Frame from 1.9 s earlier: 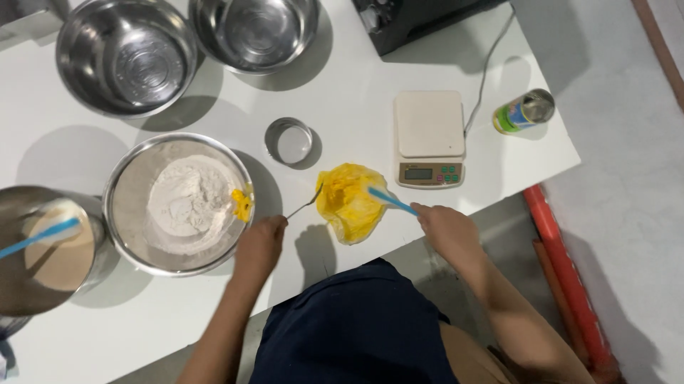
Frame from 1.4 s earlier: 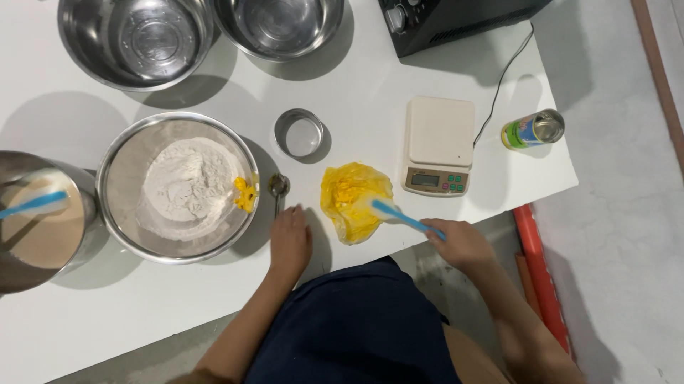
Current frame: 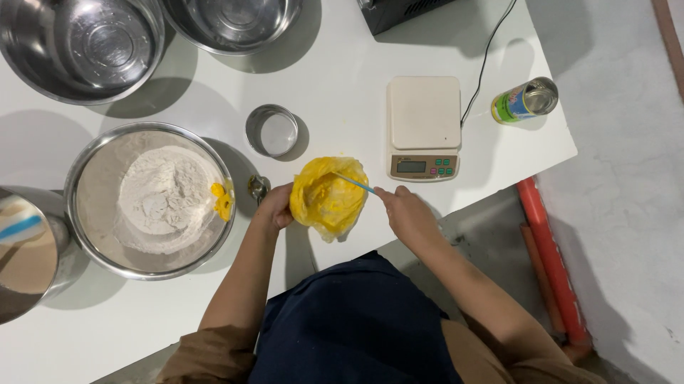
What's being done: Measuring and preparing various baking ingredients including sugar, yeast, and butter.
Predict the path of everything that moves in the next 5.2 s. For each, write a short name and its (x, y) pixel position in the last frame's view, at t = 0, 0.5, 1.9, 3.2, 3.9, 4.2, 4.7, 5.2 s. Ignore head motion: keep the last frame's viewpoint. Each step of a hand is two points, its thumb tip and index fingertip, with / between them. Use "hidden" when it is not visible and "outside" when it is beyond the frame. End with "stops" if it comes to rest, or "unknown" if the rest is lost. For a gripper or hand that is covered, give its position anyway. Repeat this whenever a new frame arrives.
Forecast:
blue-handled spatula: (361, 186) (361, 188) (368, 200) (352, 189) (267, 185) (265, 189) (310, 186) (347, 211)
plastic bag of yellow butter: (329, 196) (329, 197) (324, 197) (319, 211) (302, 207) (295, 211) (308, 200) (310, 204)
left hand: (298, 178)/(310, 182) (303, 171)/(307, 176) (287, 168)/(305, 171) (292, 178)/(309, 185) (272, 182)/(293, 176) (269, 183)/(290, 176) (281, 185)/(296, 180) (292, 196)/(297, 191)
right hand: (390, 207)/(377, 189) (389, 205)/(378, 191) (387, 209)/(384, 204) (373, 183)/(362, 182) (302, 194)/(276, 182) (303, 199)/(265, 186) (345, 199)/(324, 186) (371, 220)/(363, 210)

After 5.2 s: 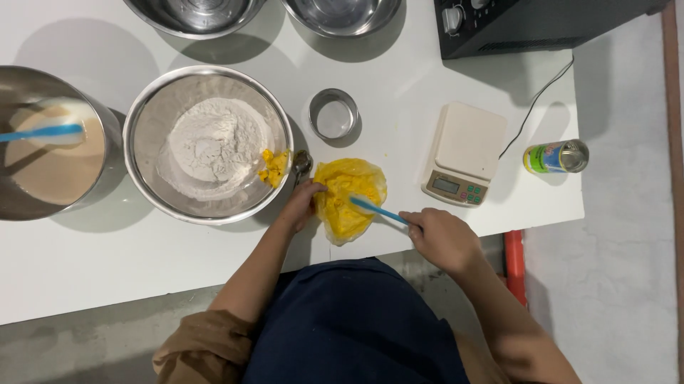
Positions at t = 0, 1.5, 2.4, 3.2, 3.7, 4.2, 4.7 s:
blue-handled spatula: (389, 214) (380, 213) (384, 203) (399, 202) (343, 161) (318, 155) (285, 143)
plastic bag of yellow butter: (348, 198) (349, 197) (350, 184) (354, 177) (333, 160) stops
left hand: (324, 186)/(328, 183) (309, 171)/(334, 181) (306, 161)/(335, 169) (306, 154)/(330, 155) (325, 193)/(329, 190) (241, 205)/(253, 200) (214, 188)/(240, 195)
right hand: (413, 228)/(403, 218) (402, 223)/(393, 218) (404, 214)/(395, 207) (418, 216)/(410, 206) (367, 181)/(357, 163) (340, 182)/(323, 157) (308, 177)/(297, 152)

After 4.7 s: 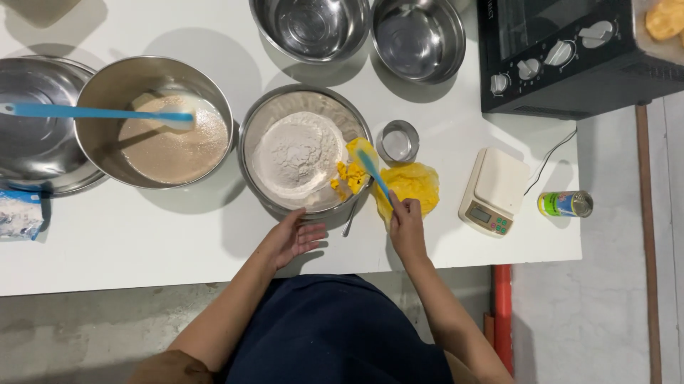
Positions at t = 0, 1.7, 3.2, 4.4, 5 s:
blue-handled spatula: (381, 182) (420, 233) stops
steel mixing bowl: (419, 38) (419, 38) (399, 52) (504, 175) (504, 175)
right hand: (394, 215)/(391, 192) (480, 259)/(489, 242) (503, 263)/(507, 250) (471, 260)/(471, 253) (496, 249)/(493, 248)

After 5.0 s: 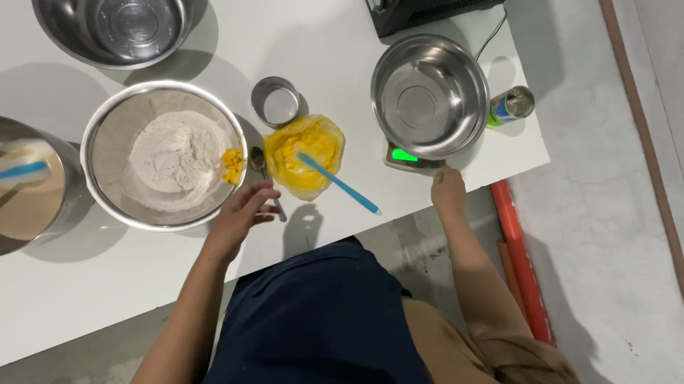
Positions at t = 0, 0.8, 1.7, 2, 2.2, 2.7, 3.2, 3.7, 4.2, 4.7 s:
blue-handled spatula: (337, 181) (337, 181) (347, 162) (287, 124) (239, 103) (218, 97) (215, 105) (209, 109) (218, 100) (241, 119)
left hand: (266, 191)/(271, 185) (179, 248)/(198, 257) (199, 222)/(217, 220) (238, 234)/(237, 235) (221, 225)/(218, 225) (211, 223)/(210, 227) (216, 201)/(210, 205) (237, 188)/(211, 181) stops
right hand: (439, 171)/(438, 171) (425, 170)/(425, 166) (363, 192)/(359, 191) (316, 129)/(305, 122) (254, 91)/(237, 96) (218, 77)/(209, 86) (213, 84)/(207, 95) (205, 96)/(201, 99) (213, 89)/(213, 93) (239, 110)/(238, 111)

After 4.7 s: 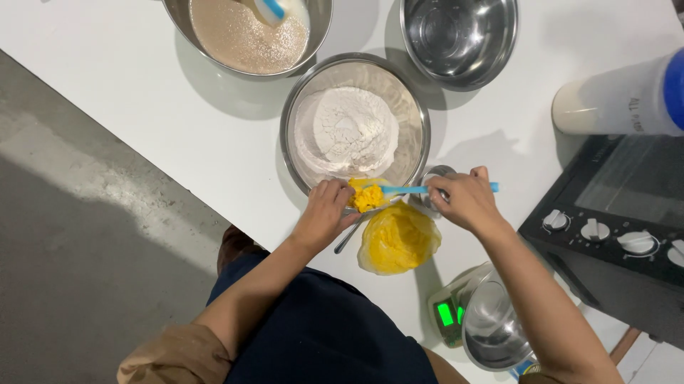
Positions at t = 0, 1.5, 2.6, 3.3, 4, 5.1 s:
blue-handled spatula: (419, 190) outside outside (443, 286) (419, 257) (412, 270)
left hand: (356, 218)/(354, 192) (485, 356)/(486, 337) (407, 266)/(398, 256) (351, 243)/(322, 208) (363, 245)/(367, 244) (350, 241)/(348, 242)
right hand: (432, 191)/(428, 188) outside outside (458, 321)/(461, 311) (427, 289)/(426, 288) (425, 296)/(424, 289)

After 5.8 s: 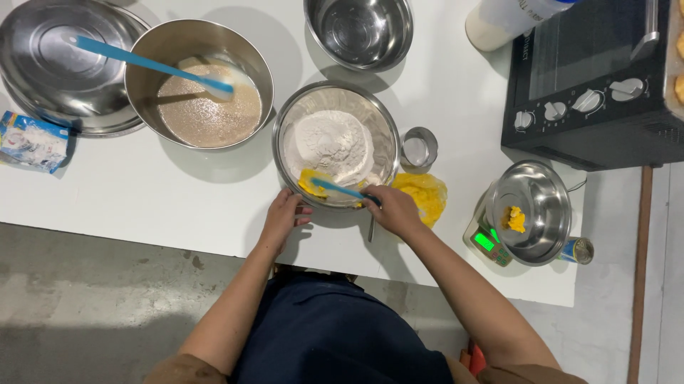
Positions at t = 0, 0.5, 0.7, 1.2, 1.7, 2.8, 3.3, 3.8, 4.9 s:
blue-handled spatula: (344, 191) (413, 174) (414, 180) (421, 209) (550, 294) (554, 290) (549, 289) (548, 287) (580, 325)
left hand: (298, 196)/(305, 193) (320, 197)/(324, 203) (332, 190)/(340, 202) (340, 195)/(353, 207) (486, 241)/(481, 232) (556, 228)/(553, 199) (551, 228)/(528, 212) (546, 228)/(528, 212) (540, 215)/(535, 216)
right hand: (365, 203)/(365, 196) (428, 183)/(428, 176) (436, 198)/(427, 187) (446, 238)/(442, 227) (541, 310)/(549, 296) (551, 326)/(549, 310) (544, 320)/(546, 306) (541, 315)/(539, 302) (589, 342)/(575, 318)

